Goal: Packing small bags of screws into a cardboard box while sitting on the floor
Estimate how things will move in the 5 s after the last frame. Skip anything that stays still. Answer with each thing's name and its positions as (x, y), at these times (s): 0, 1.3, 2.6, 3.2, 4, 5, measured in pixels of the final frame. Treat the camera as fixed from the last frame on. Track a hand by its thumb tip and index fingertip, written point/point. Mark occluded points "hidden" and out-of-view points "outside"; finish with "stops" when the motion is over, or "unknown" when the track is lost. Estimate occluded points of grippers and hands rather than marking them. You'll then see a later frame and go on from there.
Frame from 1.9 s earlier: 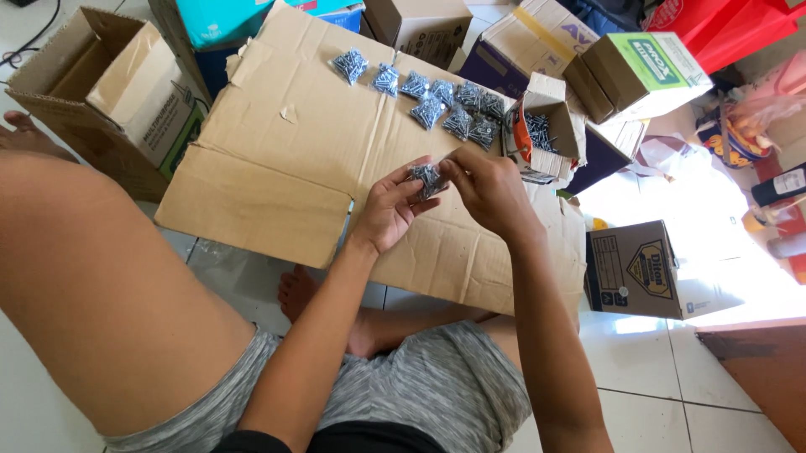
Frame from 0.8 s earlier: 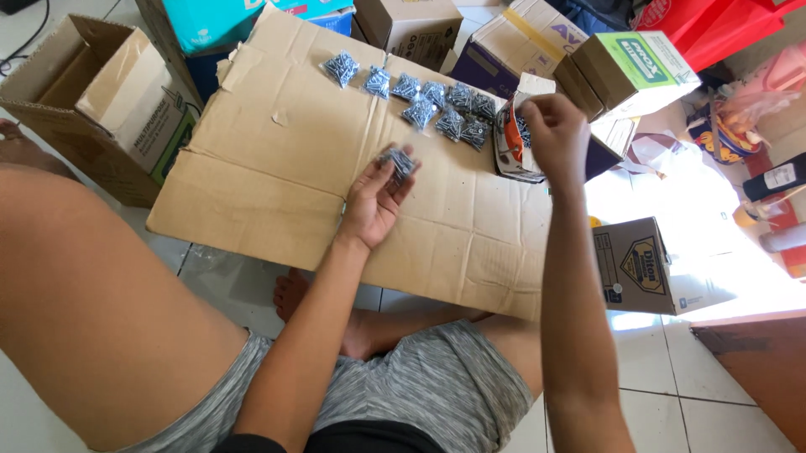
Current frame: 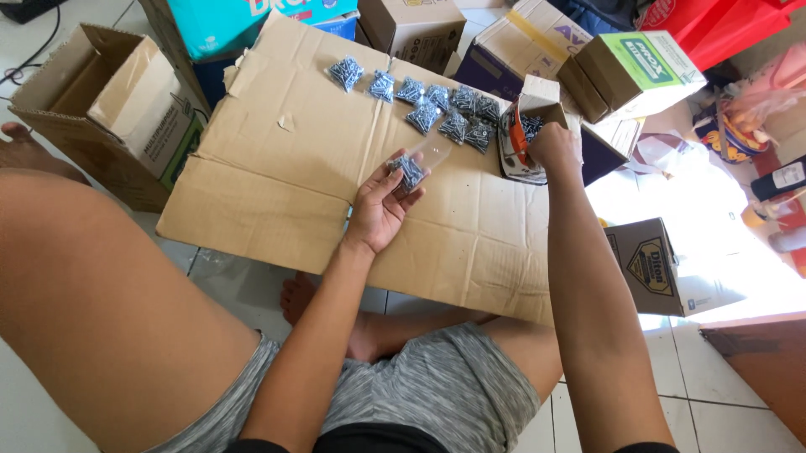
right hand: (523, 148)/(544, 146) (524, 153)/(542, 150) (462, 160)/(465, 148) (448, 188)/(431, 171) (435, 184)/(428, 177) (528, 151)/(532, 149)

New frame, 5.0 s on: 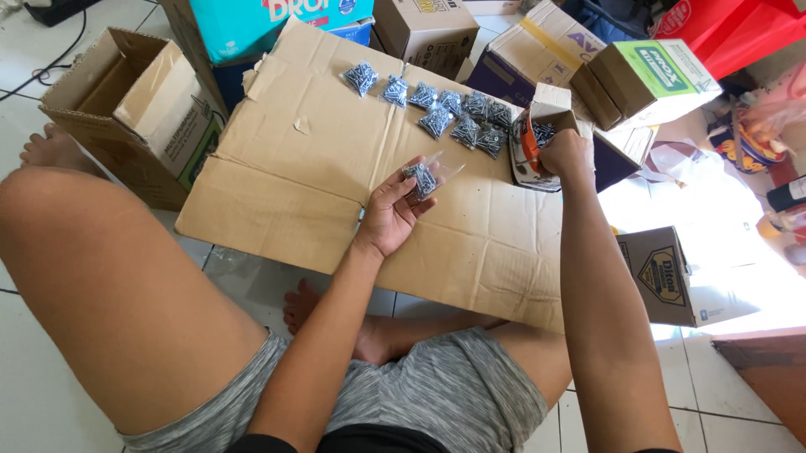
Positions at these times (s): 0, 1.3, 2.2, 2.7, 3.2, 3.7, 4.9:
left hand: (414, 181)/(420, 156) (425, 181)/(429, 156) (430, 186)/(434, 160) (428, 185)/(433, 160) (428, 185)/(432, 160) (429, 184)/(432, 160) (434, 189)/(434, 163)
right hand: (540, 156)/(544, 155) (477, 173)/(481, 156) (451, 188)/(444, 182) (442, 175)/(445, 169) (444, 180)/(443, 170) (442, 173)/(448, 170) (450, 188)/(455, 191)

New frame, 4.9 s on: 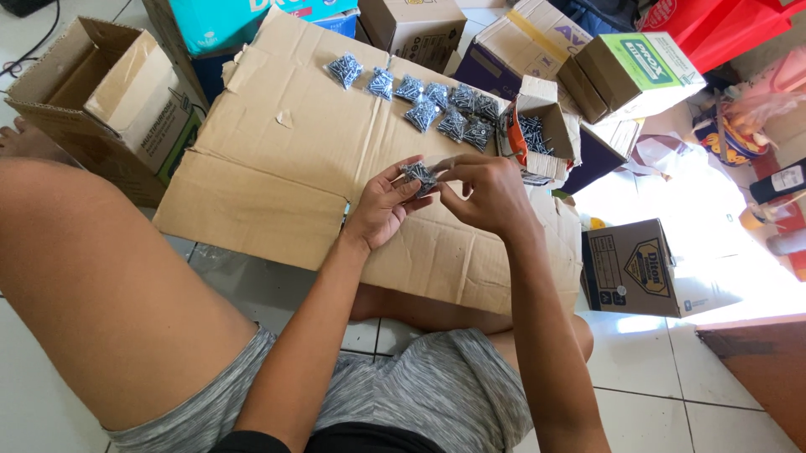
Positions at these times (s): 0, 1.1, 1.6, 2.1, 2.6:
right hand: (435, 181)/(440, 184) (436, 187)/(434, 182) (439, 175)/(435, 180) (523, 148)/(529, 145) (535, 148)/(524, 147)

